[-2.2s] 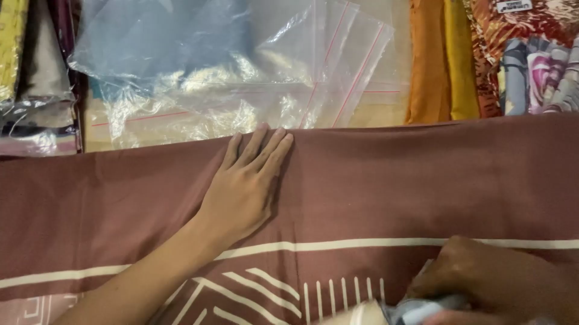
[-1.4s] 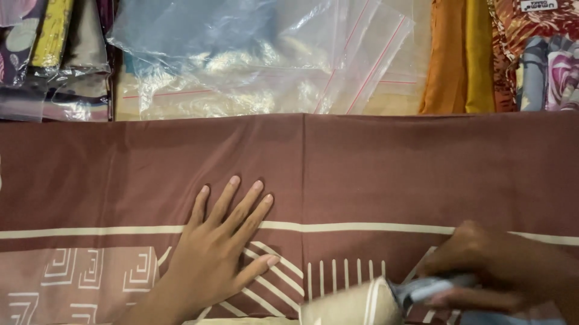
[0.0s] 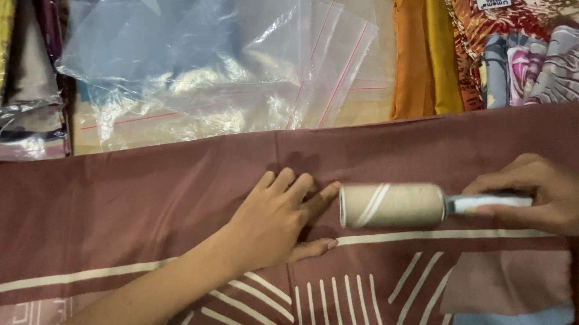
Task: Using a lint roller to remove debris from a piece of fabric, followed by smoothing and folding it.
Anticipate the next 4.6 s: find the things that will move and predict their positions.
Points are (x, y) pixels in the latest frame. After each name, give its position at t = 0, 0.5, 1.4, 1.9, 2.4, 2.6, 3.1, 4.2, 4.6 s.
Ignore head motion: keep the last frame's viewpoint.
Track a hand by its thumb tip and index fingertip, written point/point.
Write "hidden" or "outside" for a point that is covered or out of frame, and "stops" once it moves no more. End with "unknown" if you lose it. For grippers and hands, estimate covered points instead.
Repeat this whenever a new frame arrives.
lint roller with grey and white handle: (421, 205) (401, 179) (396, 181) (392, 197) (391, 183) (390, 212) (392, 198) (388, 309) (357, 255)
left hand: (334, 241)/(335, 179) (335, 259)/(322, 163) (334, 260)/(315, 156) (334, 259)/(316, 156) (306, 278)/(318, 161) (308, 268)/(316, 160) (310, 226)/(311, 155) (310, 197)/(310, 158) (306, 194)/(308, 157)
right hand: (482, 213)/(461, 214) (462, 202)/(446, 179) (453, 199)/(438, 169) (450, 224)/(431, 198) (448, 211)/(433, 182) (446, 238)/(424, 218) (452, 224)/(432, 191) (449, 316)/(449, 304) (414, 277)/(397, 266)

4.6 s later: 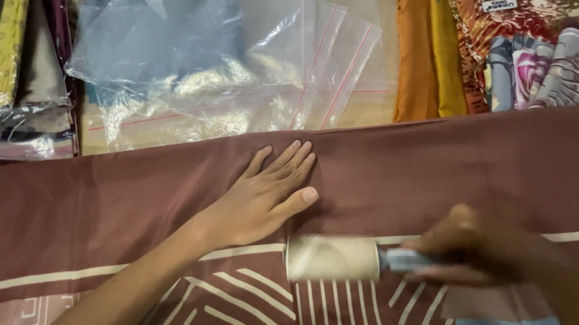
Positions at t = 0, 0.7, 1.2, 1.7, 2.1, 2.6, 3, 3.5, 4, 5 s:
lint roller with grey and white handle: (360, 258) (348, 195) (335, 135) (342, 142) (344, 168) (345, 137) (336, 151) (319, 216) (324, 219) (318, 309)
left hand: (308, 196)/(310, 159) (232, 182)/(238, 152) (276, 231)/(238, 147) (276, 235)/(238, 145) (276, 235)/(238, 146) (275, 236)/(237, 145) (271, 234)/(239, 145) (233, 168)/(241, 147) (285, 173)/(300, 147) (285, 170)/(299, 144)
right hand: (419, 281)/(401, 269) (406, 212)/(384, 184) (382, 157)/(380, 130) (386, 163)/(383, 135) (395, 181)/(378, 154) (387, 161)/(386, 133) (381, 174)/(382, 154) (364, 225)/(367, 208) (370, 233)/(376, 214) (365, 299)/(379, 295)

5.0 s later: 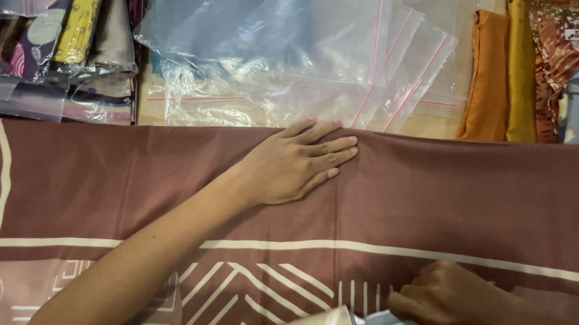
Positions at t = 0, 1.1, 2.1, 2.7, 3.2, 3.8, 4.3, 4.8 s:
lint roller with grey and white handle: (342, 318) (348, 280) (356, 253) (351, 259) (313, 282) (325, 253) (323, 271) (328, 156)
left hand: (335, 174)/(351, 149) (335, 173)/(351, 146) (334, 173)/(349, 146) (285, 174)/(295, 143) (263, 189)/(266, 148) (221, 213)/(222, 186) (260, 321)/(217, 227) (264, 312)/(223, 229)
right hand: (394, 315)/(408, 314) (392, 287)/(415, 281) (404, 266)/(421, 268) (400, 275)/(416, 271) (358, 290)/(381, 282) (368, 260)/(382, 269) (369, 271)/(369, 269) (364, 169)/(388, 173)

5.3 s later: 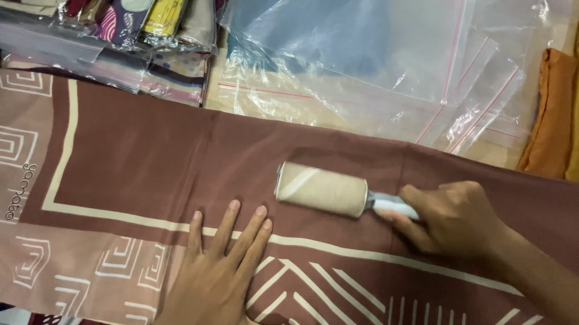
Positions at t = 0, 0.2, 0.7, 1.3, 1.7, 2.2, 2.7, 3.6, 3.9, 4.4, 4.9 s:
lint roller with grey and white handle: (347, 195) (352, 164) (338, 200) (312, 190) (310, 178) (323, 150) (308, 178) (328, 138) (338, 177) (334, 179) (324, 216)
left hand: (274, 295)/(267, 225) (270, 290)/(267, 224) (259, 275)/(267, 223) (278, 298)/(270, 224) (279, 295)/(270, 227) (285, 315)/(270, 225) (294, 319)/(271, 224) (295, 322)/(270, 226) (263, 274)/(258, 222) (235, 166)/(246, 148) (241, 167)/(242, 150)
right hand: (388, 210)/(414, 213) (390, 183)/(417, 188) (382, 212)/(405, 214) (353, 206)/(384, 209) (369, 192)/(377, 182) (369, 179)/(379, 166) (377, 192)/(361, 176) (380, 169)/(381, 146) (391, 211)/(395, 193) (372, 209)/(389, 213) (370, 241)/(378, 236)

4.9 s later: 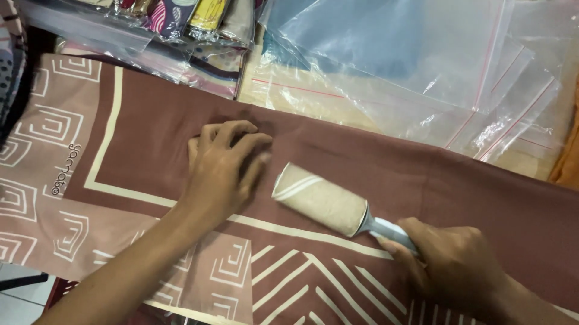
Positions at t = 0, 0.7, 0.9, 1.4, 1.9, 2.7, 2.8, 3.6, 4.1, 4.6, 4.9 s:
lint roller with grey and white handle: (346, 212) (362, 184) (358, 184) (309, 316) (297, 319) (335, 262) (320, 300) (383, 206) (396, 184) (333, 298) (358, 228)
left hand: (265, 160)/(267, 143) (261, 164)/(273, 125) (265, 164)/(275, 127) (264, 161)/(271, 124) (261, 160)/(269, 125) (262, 161)/(270, 125) (262, 161)/(269, 125) (309, 164)/(324, 130) (307, 161)/(319, 122) (282, 154)/(310, 130) (284, 152)/(308, 124)
right hand: (392, 240)/(401, 235) (407, 211)/(412, 202) (397, 218)/(414, 208) (380, 313)/(380, 309) (365, 321)/(364, 307) (383, 295)/(396, 277) (372, 318)/(386, 303) (429, 234)/(436, 224) (437, 217)/(446, 204) (405, 307)/(400, 285) (406, 255)/(415, 241)

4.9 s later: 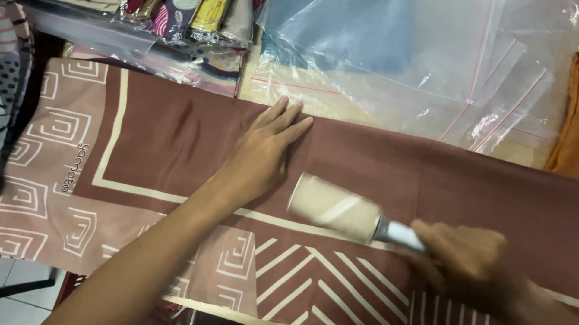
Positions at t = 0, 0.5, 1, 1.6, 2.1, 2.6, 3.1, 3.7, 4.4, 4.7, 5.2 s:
lint roller with grey and white handle: (358, 219) (367, 221) (374, 166) (372, 155) (361, 153) (333, 147) (288, 261) (284, 255) (283, 274) (297, 215) (322, 159)
left hand: (286, 146)/(309, 119) (282, 142)/(301, 114) (283, 139)/(296, 119) (283, 139)/(292, 112) (258, 137)/(280, 113) (236, 121)/(245, 81) (234, 115)/(251, 83) (237, 114)/(255, 81) (237, 120)/(260, 87) (238, 119)/(259, 85) (232, 112)/(249, 78)
right hand: (405, 245)/(414, 232) (411, 261)/(422, 226) (423, 193)/(424, 170) (425, 177)/(432, 157) (412, 175)/(419, 162) (380, 173)/(394, 162) (345, 269)/(366, 273) (342, 275)/(364, 269) (344, 282)/(370, 279) (355, 220)/(369, 233) (380, 174)/(381, 174)

